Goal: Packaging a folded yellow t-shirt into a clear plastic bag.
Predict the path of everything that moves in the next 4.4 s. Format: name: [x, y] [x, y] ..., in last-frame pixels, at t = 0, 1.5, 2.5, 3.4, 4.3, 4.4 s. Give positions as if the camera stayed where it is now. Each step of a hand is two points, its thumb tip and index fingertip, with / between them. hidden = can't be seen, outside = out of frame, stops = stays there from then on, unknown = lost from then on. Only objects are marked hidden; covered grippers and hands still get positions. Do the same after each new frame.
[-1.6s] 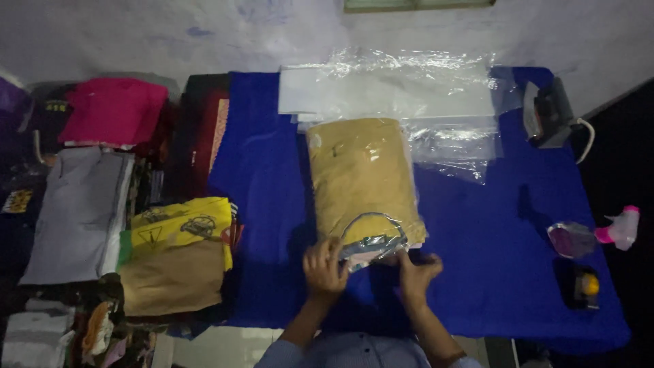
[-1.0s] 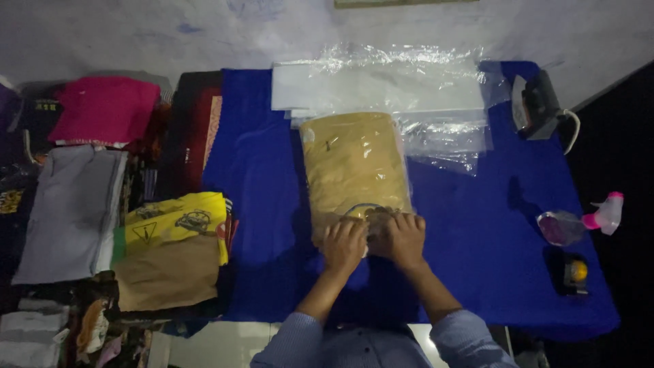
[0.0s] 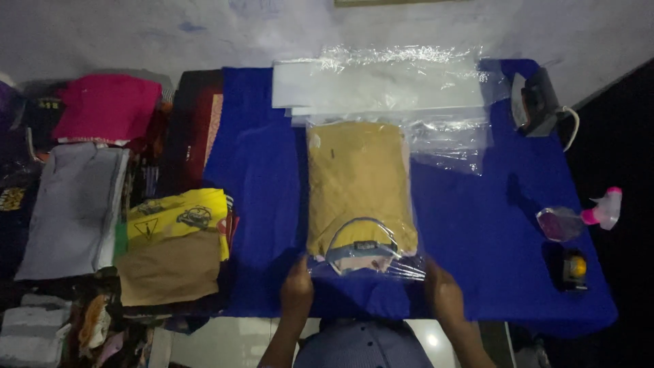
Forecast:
left hand: [306, 272]/[302, 256] [379, 267]/[389, 257] [380, 274]/[388, 267] [320, 276]/[311, 270] [330, 277]/[327, 272] [328, 282]/[322, 276]
right hand: [434, 267]/[425, 262] [373, 262]/[393, 250] [379, 252]/[395, 236] [408, 302]/[412, 302] [358, 281]/[359, 272] [357, 271]/[355, 265]

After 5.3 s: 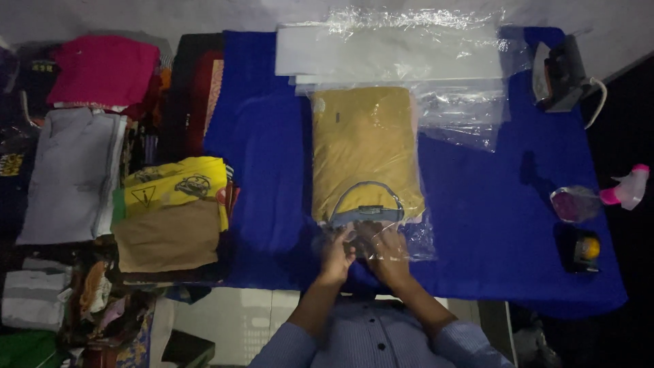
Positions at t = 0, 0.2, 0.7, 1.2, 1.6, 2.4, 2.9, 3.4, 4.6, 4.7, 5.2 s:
left hand: [347, 227]/[346, 233] [348, 232]/[347, 234] [349, 236]/[345, 230] [333, 225]/[344, 227] [350, 247]/[358, 226] [320, 236]/[325, 229] [333, 219]/[343, 226] [322, 229]/[329, 229] [358, 237]/[358, 229] [364, 243]/[360, 228] [365, 234]/[357, 235]
right hand: [362, 251]/[368, 236] [365, 240]/[361, 225] [361, 242]/[362, 219] [384, 244]/[383, 227] [379, 268]/[390, 244] [394, 247]/[389, 239] [386, 244]/[380, 238] [391, 241]/[386, 230] [389, 248]/[390, 233] [388, 264]/[393, 233] [403, 234]/[399, 232]

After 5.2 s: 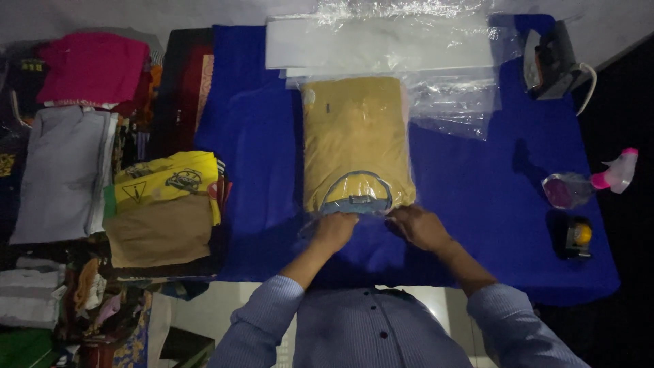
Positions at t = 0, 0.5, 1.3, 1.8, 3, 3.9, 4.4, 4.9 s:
folded yellow t-shirt in clear plastic bag: [358, 151] [356, 151] [358, 147] [359, 147] [360, 139] stops
left hand: [357, 222]/[349, 224] [366, 227]/[355, 227] [351, 221]/[352, 220] [358, 207]/[376, 172] [366, 197]/[363, 192] [365, 193]/[360, 190] [368, 190]/[364, 186] [370, 190]/[367, 184]
right hand: [395, 220]/[391, 218] [366, 223]/[368, 221] [368, 208]/[368, 210] [369, 212]/[366, 209] [368, 199]/[368, 192] [421, 199]/[423, 195] [400, 266]/[402, 265] [397, 282]/[399, 275]

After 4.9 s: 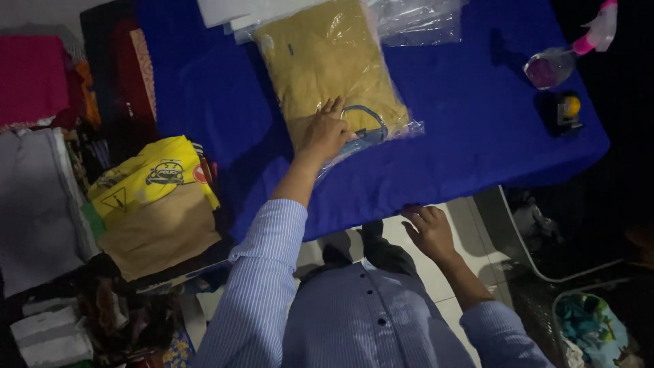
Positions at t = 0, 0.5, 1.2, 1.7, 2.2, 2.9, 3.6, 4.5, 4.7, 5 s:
folded yellow t-shirt in clear plastic bag: [330, 81] [328, 81] [328, 79] [326, 80] [325, 86] [322, 86] stops
left hand: [353, 137]/[347, 132] [350, 136]/[345, 133] [349, 136]/[343, 133] [348, 137]/[344, 136] [347, 140]/[346, 137] [344, 141]/[341, 139] [343, 138]/[341, 137] [347, 143]/[335, 136] [342, 143]/[331, 137] [344, 140]/[336, 132]
right hand: [403, 222]/[403, 215] [398, 215]/[404, 216] [398, 218]/[404, 220] [404, 243]/[403, 240] [365, 143]/[366, 128] [353, 135]/[348, 118] [351, 136]/[349, 116] [339, 132]/[347, 103] [347, 122]/[357, 104] [368, 121]/[372, 113]

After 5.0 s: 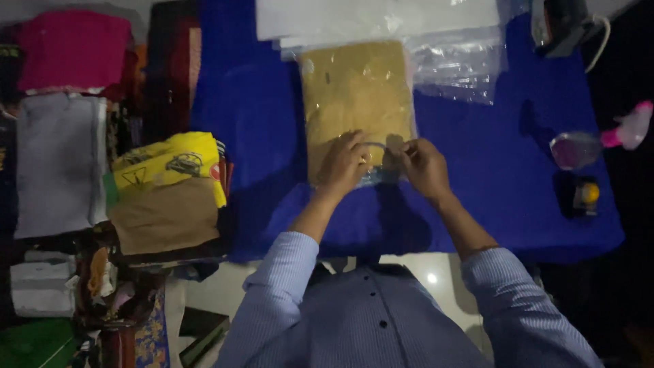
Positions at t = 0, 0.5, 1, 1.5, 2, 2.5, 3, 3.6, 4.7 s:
folded yellow t-shirt in clear plastic bag: [360, 114] [365, 106] [377, 109] [377, 109] [377, 109] [377, 109] [377, 109] [377, 109] [367, 114]
left hand: [372, 169]/[366, 160] [376, 162]/[375, 153] [381, 215]/[378, 214] [377, 233]/[383, 229] [378, 233]/[383, 231] [379, 236]/[383, 232] [380, 234]/[387, 229] [359, 216]/[362, 207] [337, 197]/[334, 192]
right hand: [400, 156]/[405, 150] [408, 206]/[411, 204] [390, 237]/[390, 231] [393, 239]/[394, 233] [396, 238]/[397, 228] [395, 239]/[398, 236] [397, 244]/[400, 240] [397, 236]/[397, 224] [338, 189]/[334, 168]

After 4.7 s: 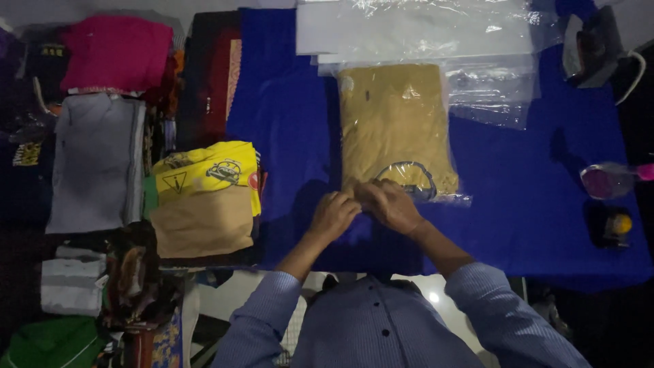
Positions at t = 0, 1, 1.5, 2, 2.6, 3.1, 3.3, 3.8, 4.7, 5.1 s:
folded yellow t-shirt in clear plastic bag: [395, 133] [399, 138] [398, 139] [398, 138] [399, 136] [402, 138] [401, 138] [402, 139] [415, 127] [433, 128]
left hand: [360, 212]/[357, 206] [348, 194]/[346, 195] [349, 196]/[348, 201] [346, 195]/[348, 200] [357, 199]/[353, 196] [356, 193]/[354, 192] [353, 196]/[354, 192] [351, 196]/[351, 194] [383, 195]/[367, 169] [387, 225]/[375, 190]
right hand: [363, 203]/[362, 183] [373, 192]/[379, 169] [363, 198]/[361, 188] [354, 200]/[355, 188] [349, 198]/[356, 187] [355, 185]/[357, 178] [346, 166]/[349, 170] [370, 157]/[372, 159] [442, 245]/[439, 237] [407, 268]/[405, 262]

